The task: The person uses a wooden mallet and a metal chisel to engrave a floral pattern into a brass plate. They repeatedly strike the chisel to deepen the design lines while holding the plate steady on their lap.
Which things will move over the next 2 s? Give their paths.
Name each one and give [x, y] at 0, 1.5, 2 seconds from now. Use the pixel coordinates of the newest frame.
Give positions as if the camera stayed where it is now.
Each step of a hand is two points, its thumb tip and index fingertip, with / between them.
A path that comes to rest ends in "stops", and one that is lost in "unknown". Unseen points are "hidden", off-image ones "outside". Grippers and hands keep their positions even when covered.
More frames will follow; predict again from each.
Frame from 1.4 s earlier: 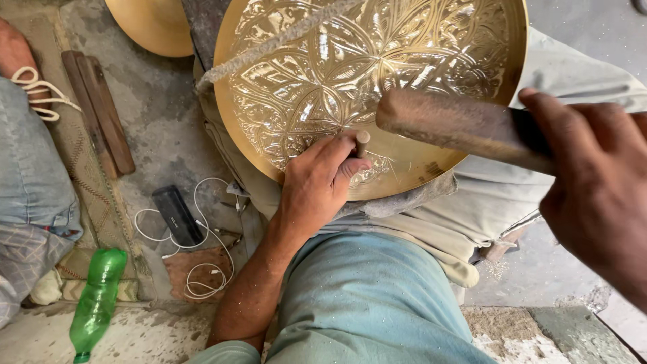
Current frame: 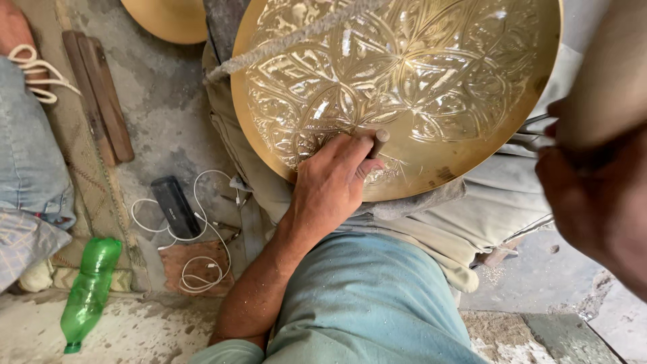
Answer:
wooden mallet: [607, 86] [578, 88] [508, 76]
right hand: [561, 145]/[511, 117] [563, 162]/[542, 105] [552, 144]/[540, 88]

